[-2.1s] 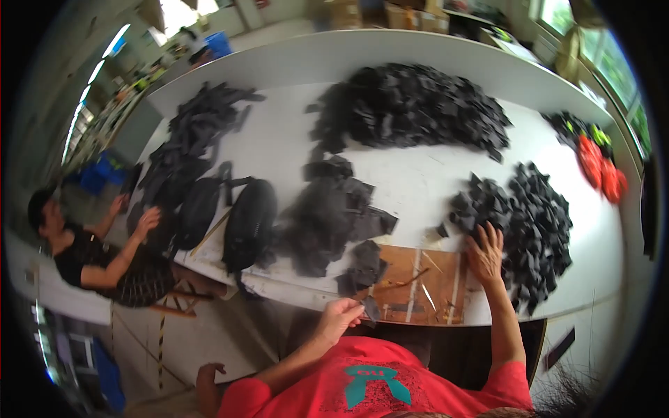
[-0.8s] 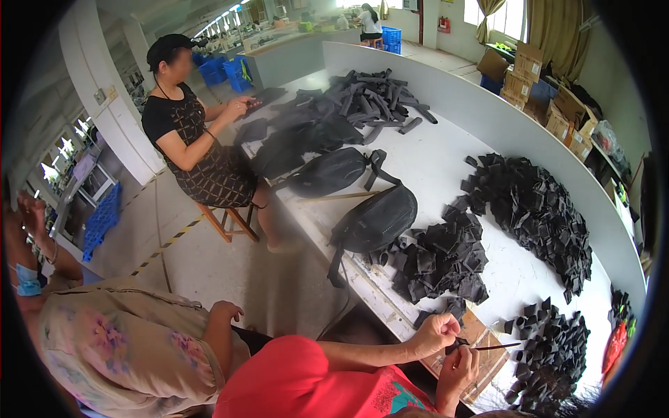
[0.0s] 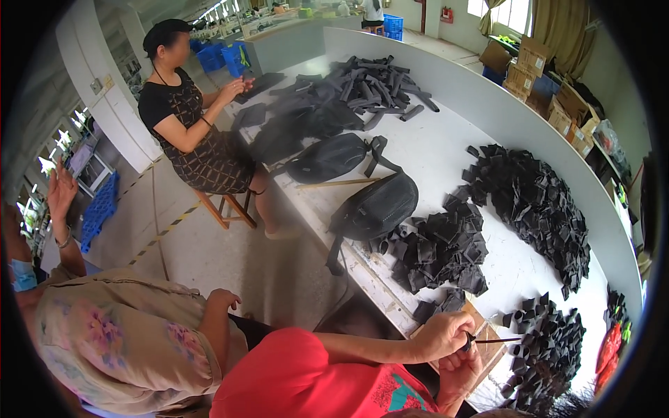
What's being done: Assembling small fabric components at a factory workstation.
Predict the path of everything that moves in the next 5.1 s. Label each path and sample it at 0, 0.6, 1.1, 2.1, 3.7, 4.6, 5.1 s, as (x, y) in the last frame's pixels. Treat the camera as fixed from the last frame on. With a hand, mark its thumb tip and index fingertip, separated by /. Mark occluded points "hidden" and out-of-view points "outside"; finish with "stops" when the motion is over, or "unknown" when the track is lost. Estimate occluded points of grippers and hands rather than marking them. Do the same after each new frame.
small black fabric piece: (467, 341) (447, 361) (433, 338) (432, 328) (498, 347) (504, 339) (499, 335)
left hand: (465, 337)/(471, 330) (446, 357)/(460, 351) (436, 333)/(440, 332) (440, 316)/(444, 317) (501, 341)/(507, 336) (500, 335)/(506, 330) (499, 332)/(505, 326)
right hand: (476, 346)/(471, 341) (464, 352)/(455, 346) (448, 336)/(440, 339) (440, 329)/(432, 336) (499, 346)/(509, 341) stops

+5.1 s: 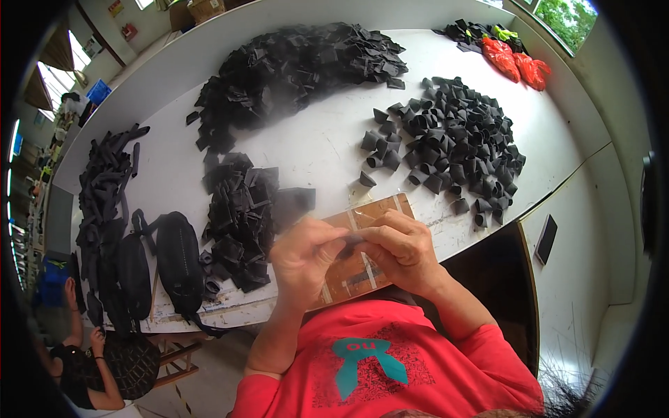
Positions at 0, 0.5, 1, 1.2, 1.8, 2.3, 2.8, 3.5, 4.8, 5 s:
small black fabric piece: hidden hidden hidden hidden hidden (332, 266) (334, 273) (355, 269) (355, 241) (357, 249)
left hand: (345, 243)/(341, 233) (350, 244)/(351, 236) (314, 234)/(300, 239) (312, 235)/(300, 236) (303, 237)/(300, 238) (335, 270)/(334, 265) (334, 274)/(335, 273) (349, 277)/(346, 263) (346, 239)/(336, 214) (354, 245)/(352, 234)
right hand: (362, 249)/(360, 236) (360, 253)/(363, 242) (421, 209)/(433, 191) (393, 253)/(399, 231) (360, 284)/(359, 276) (340, 275)/(342, 266) (341, 281)/(346, 271) (366, 263)/(363, 261) (360, 227)/(359, 239) (358, 261)/(364, 229)

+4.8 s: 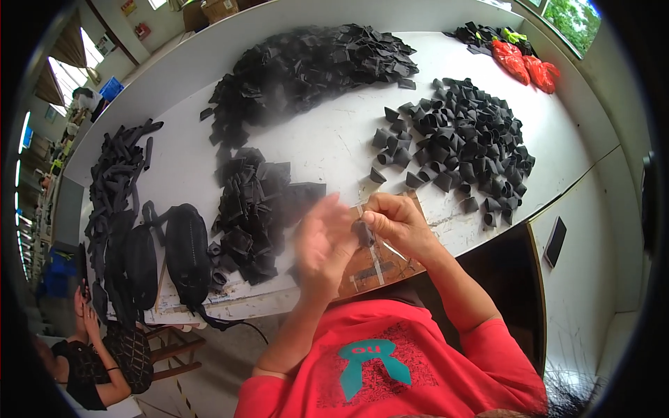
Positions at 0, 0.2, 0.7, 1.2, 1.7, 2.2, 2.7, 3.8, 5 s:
small black fabric piece: (363, 231) (365, 237) (351, 227) (358, 234) (347, 235) (358, 239) (363, 237) hidden hidden
small black fabric piece: hidden hidden hidden hidden hidden hidden hidden (332, 228) (362, 253)
left hand: (354, 227)/(344, 203) (361, 233)/(360, 222) (337, 229)/(336, 208) (349, 234)/(345, 227) (335, 232)/(334, 229) (358, 237)/(358, 225) (365, 237)/(361, 228) (334, 233)/(330, 235) (350, 250)/(347, 247)
right hand: (368, 216)/(367, 229) (365, 249)/(371, 218) (366, 235)/(367, 219) (367, 235)/(367, 223) (360, 238)/(361, 223) (362, 236)/(365, 226) (359, 242)/(364, 230) (374, 254)/(374, 256) (373, 241)/(372, 253)

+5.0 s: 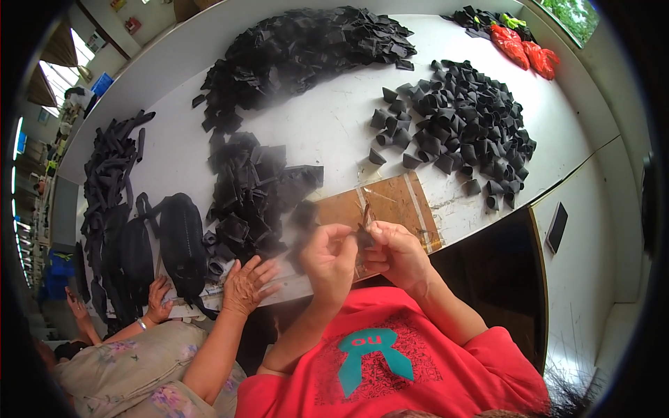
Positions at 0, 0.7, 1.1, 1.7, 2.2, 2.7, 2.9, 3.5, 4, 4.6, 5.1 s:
small black fabric piece: (364, 237) (357, 223) (369, 221) (357, 219) (367, 213) (366, 215) (369, 212) (369, 215) (376, 205) hidden hidden
small black fabric piece: hidden hidden hidden hidden hidden hidden hidden hidden hidden (325, 213) (371, 256)
left hand: (351, 235)/(348, 232) (336, 212)/(345, 206) (366, 221)/(361, 192) (335, 219)/(336, 209) (363, 216)/(361, 206) (362, 218)/(358, 210) (369, 214)/(366, 204) (365, 219)/(360, 210) (320, 217)/(319, 218) (318, 222)/(318, 219) (353, 259)/(355, 248)
right hand: (375, 225)/(373, 237) (367, 198)/(369, 220) (381, 205)/(380, 198) (367, 221)/(375, 211) (368, 219)/(373, 208) (366, 224)/(371, 210) (375, 219)/(376, 205) (365, 230)/(369, 209) (388, 206)/(392, 201) (369, 244)/(364, 250) (376, 235)/(369, 237)

